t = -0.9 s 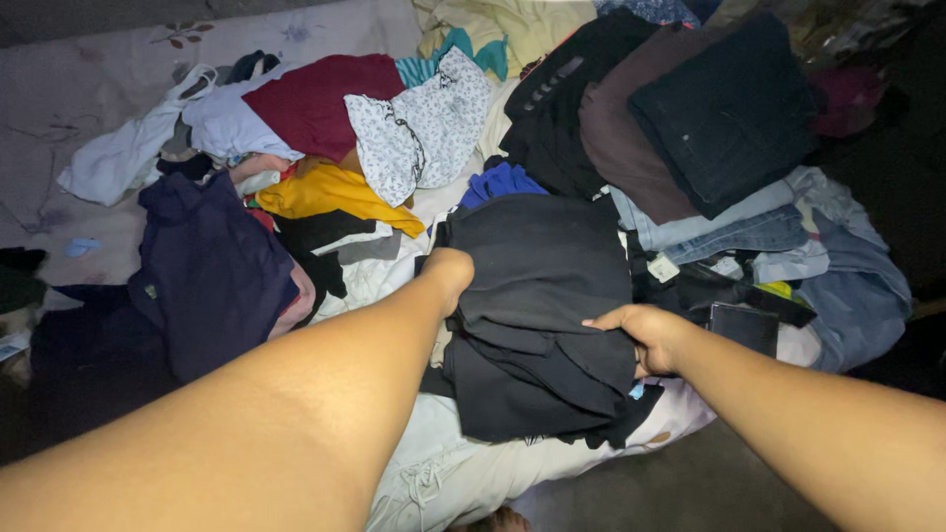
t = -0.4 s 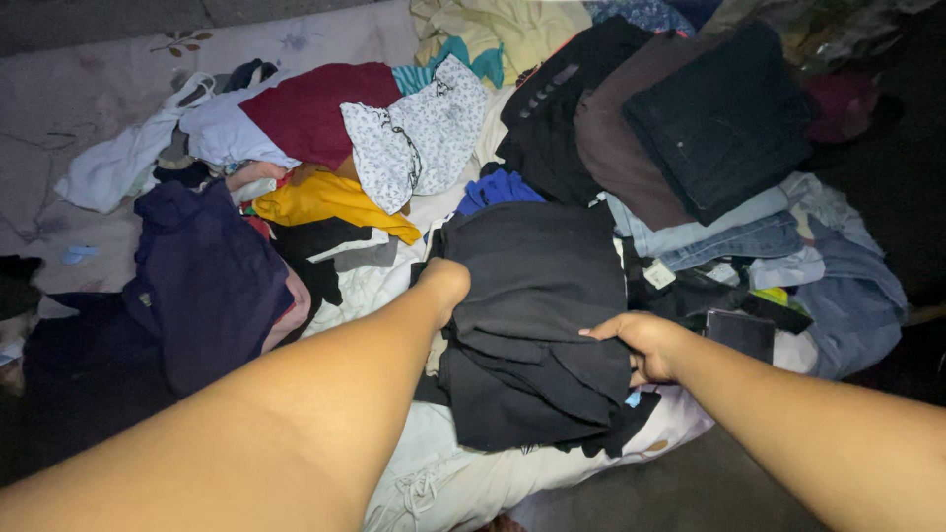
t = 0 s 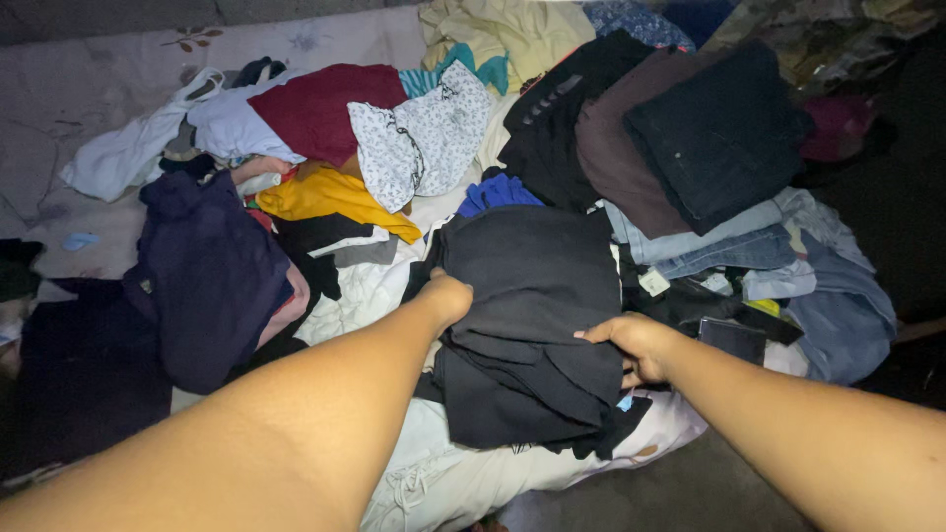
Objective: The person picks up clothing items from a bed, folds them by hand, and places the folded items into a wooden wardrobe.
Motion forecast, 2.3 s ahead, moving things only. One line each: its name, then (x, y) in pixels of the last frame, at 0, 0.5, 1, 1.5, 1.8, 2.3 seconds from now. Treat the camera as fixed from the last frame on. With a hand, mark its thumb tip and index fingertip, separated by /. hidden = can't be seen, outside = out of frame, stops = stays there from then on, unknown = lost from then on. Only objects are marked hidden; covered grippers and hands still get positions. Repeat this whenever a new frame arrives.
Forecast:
black folded garment: (532, 321) (524, 326) (506, 313) hidden hidden hidden
left hand: (464, 290)/(434, 273) (450, 292)/(437, 294) (200, 309)/(199, 327) outside outside outside
right hand: (577, 338)/(584, 341) (567, 275)/(602, 232) (294, 282)/(296, 275) (37, 356)/(51, 354) outside outside

